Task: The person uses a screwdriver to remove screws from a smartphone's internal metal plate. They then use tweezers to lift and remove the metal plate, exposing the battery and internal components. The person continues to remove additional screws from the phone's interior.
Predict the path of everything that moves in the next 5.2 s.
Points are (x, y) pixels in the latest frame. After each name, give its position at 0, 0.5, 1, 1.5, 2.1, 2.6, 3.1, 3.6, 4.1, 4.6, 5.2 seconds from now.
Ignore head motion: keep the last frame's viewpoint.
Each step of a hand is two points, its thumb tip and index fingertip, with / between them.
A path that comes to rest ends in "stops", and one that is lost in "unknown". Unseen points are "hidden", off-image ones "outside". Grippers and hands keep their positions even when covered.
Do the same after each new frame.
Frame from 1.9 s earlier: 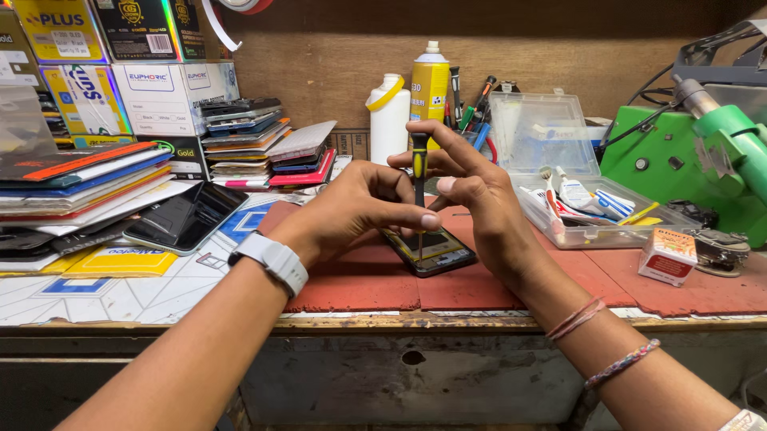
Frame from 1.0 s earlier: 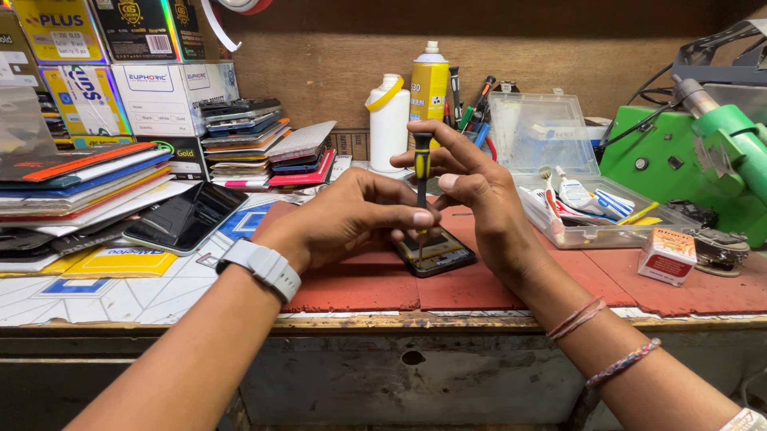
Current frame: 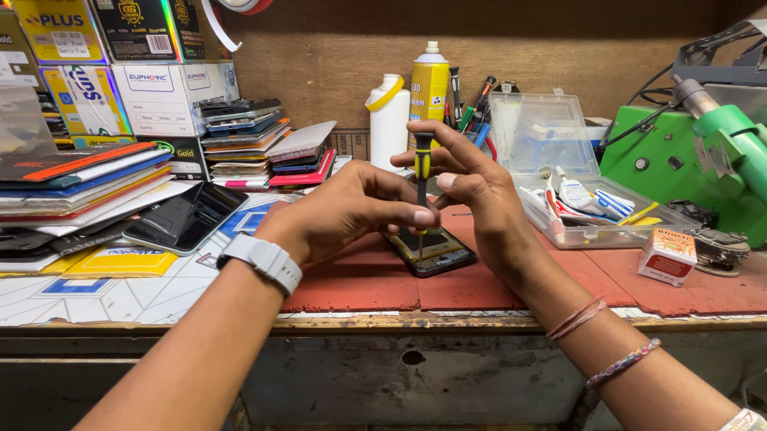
black and yellow screwdriver: (422, 189) (424, 191) (423, 191) (423, 191) (421, 190) (417, 191) (434, 181) (431, 183) (452, 183) stops
left hand: (421, 215)/(421, 220) (422, 220)/(430, 225) (437, 225)/(419, 224) (433, 225)/(407, 224) (434, 222)/(410, 223) (431, 222)/(425, 221) (414, 200)/(420, 205) (420, 230)/(416, 223) (423, 232)/(433, 224) stops
right hand: (446, 182)/(413, 125) (425, 168)/(418, 124) (424, 176)/(424, 173) (427, 171)/(415, 175) (427, 174)/(422, 178) (420, 183)/(416, 184) (440, 165)/(429, 172) (432, 182)/(434, 158) (456, 180)/(457, 117) (454, 186)/(453, 122) (454, 186)/(454, 121)

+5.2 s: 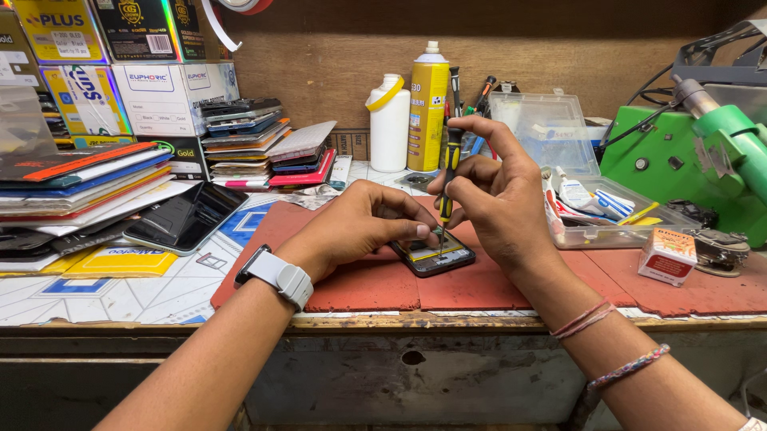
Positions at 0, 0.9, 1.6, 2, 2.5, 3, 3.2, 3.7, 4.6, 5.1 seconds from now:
left hand: (424, 230)/(433, 227) (423, 229)/(428, 228) (440, 200)/(458, 205) (442, 204)/(448, 203) (444, 201)/(459, 204) (442, 206)/(458, 202) (441, 206)/(451, 207) (442, 209)/(456, 206) (450, 206)/(439, 203) (451, 200)/(438, 197)
right hand: (455, 186)/(454, 122) (442, 178)/(448, 126) (444, 179)/(444, 126) (469, 172)/(446, 124) (483, 178)/(447, 125) (480, 180)/(446, 126) (480, 178)/(445, 124) (481, 180)/(448, 127) (479, 178)/(448, 124) (474, 175)/(442, 121)

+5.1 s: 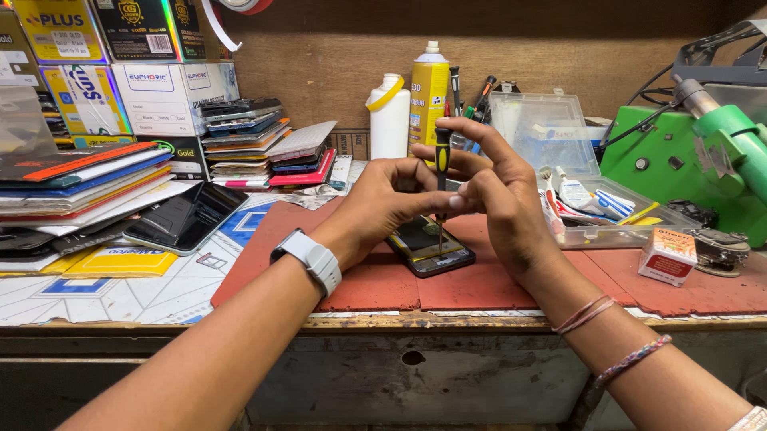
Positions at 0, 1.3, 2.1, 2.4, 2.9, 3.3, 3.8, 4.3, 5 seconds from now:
black and yellow screwdriver: (441, 186) (443, 186) (441, 186) (446, 186) (444, 186) (448, 183) (457, 175) (477, 166) (478, 168)
left hand: (452, 200)/(439, 197) (435, 197)/(455, 182) (450, 202)/(440, 189) (442, 203)/(453, 187) (440, 201)/(452, 188) (444, 199)/(453, 185) (443, 183)/(456, 181) (431, 198)/(439, 201) (352, 221)/(347, 208)
right hand: (475, 174)/(443, 121) (471, 173)/(446, 128) (462, 185)/(444, 123) (467, 177)/(446, 122) (468, 175)/(447, 122) (449, 180)/(451, 117) (462, 166)/(470, 111) (488, 156)/(511, 120) (491, 157)/(520, 125)

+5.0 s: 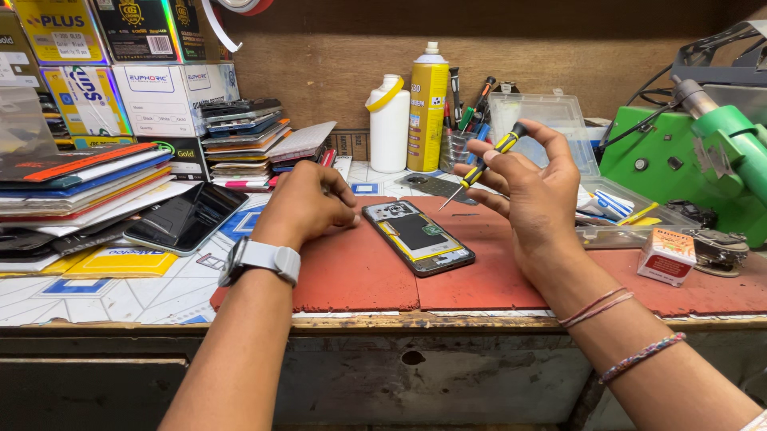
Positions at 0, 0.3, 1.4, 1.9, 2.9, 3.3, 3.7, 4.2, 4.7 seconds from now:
black and yellow screwdriver: (478, 168) (476, 170) (473, 173) (459, 155) (404, 134) (340, 177) (311, 183) (366, 145) (437, 158)
dark dotted phone back cover: (441, 188) (441, 188) (441, 188) (441, 188) (382, 169) (330, 220) (313, 222) stops
left hand: (352, 220)/(346, 207) (348, 223)/(347, 207) (351, 221)/(347, 213) (346, 222)/(343, 209) (294, 136)/(300, 122) (264, 124)/(266, 110) (241, 131)/(242, 116) (304, 212)/(294, 190) (307, 214)/(301, 203)
right hand: (491, 156)/(519, 124) (488, 159)/(515, 126) (486, 164)/(506, 131) (452, 174)/(458, 154) (405, 154)/(391, 136) (346, 192)/(318, 176) (319, 199)/(285, 180) (358, 164)/(349, 142) (419, 175)/(415, 162)

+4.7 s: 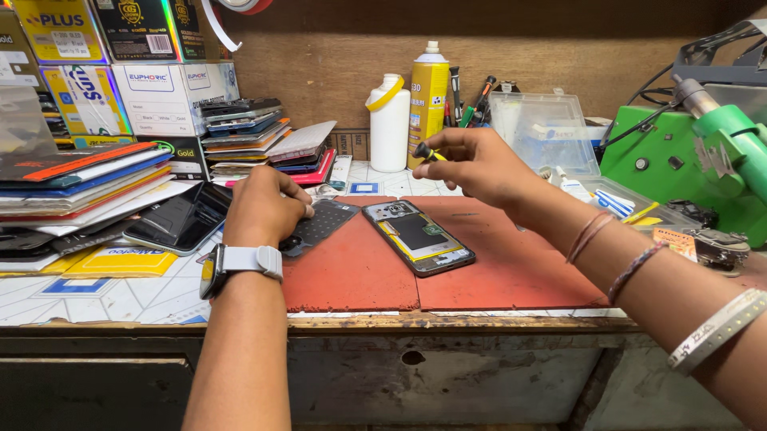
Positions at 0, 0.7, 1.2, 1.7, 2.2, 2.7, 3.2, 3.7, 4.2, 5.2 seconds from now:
black and yellow screwdriver: (440, 157) (448, 178) (444, 178) (460, 169) (445, 187) (438, 191) (433, 194) (433, 194) (431, 194) (455, 178)
dark dotted phone back cover: (315, 225) (314, 228) (311, 226) (294, 225) stops
left hand: (309, 212)/(303, 201) (340, 227)/(298, 205) (336, 232)/(308, 185) (369, 167)/(371, 153) (437, 229)/(433, 220) (433, 226)/(432, 216) (425, 222)/(429, 220) (426, 223)/(430, 221) (427, 224)/(429, 226) (420, 272)/(422, 263)
right hand: (421, 173)/(417, 160) (428, 190)/(428, 173) (427, 188)/(420, 168) (470, 126)/(458, 104) (457, 138)/(444, 118) (447, 151)/(439, 128) (447, 162)/(443, 129) (444, 163)/(443, 130) (446, 164)/(442, 130) (472, 143)/(476, 120)

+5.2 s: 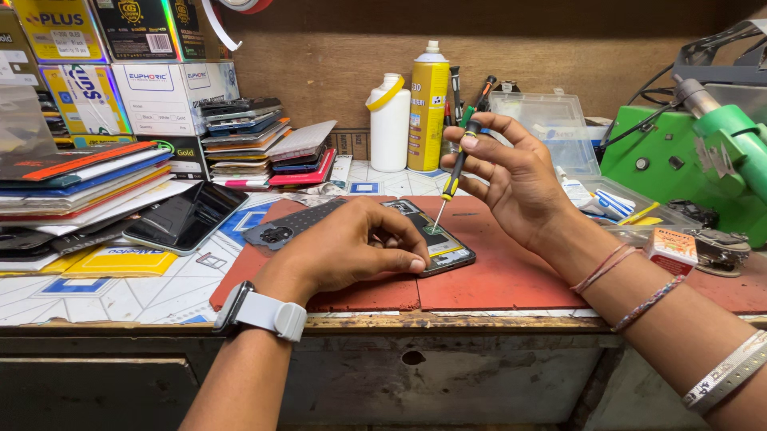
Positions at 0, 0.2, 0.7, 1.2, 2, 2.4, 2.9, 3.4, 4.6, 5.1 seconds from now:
black and yellow screwdriver: (454, 177) (453, 178) (454, 178) (455, 179) (452, 184) (449, 193) (479, 239) stops
left hand: (419, 272)/(421, 263) (424, 268)/(416, 264) (422, 260)/(407, 258) (418, 272)/(420, 263) (419, 277)/(404, 274) (414, 214)/(410, 213) (413, 221)/(408, 219) (413, 223)/(408, 219) stops
right hand: (471, 142)/(475, 119) (471, 141)/(474, 120) (471, 143)/(475, 122) (472, 143)/(476, 122) (469, 148)/(471, 125) (444, 194)/(437, 177) (487, 201)/(484, 188) (509, 213)/(499, 185) (507, 204)/(514, 191) (507, 206)/(521, 190)

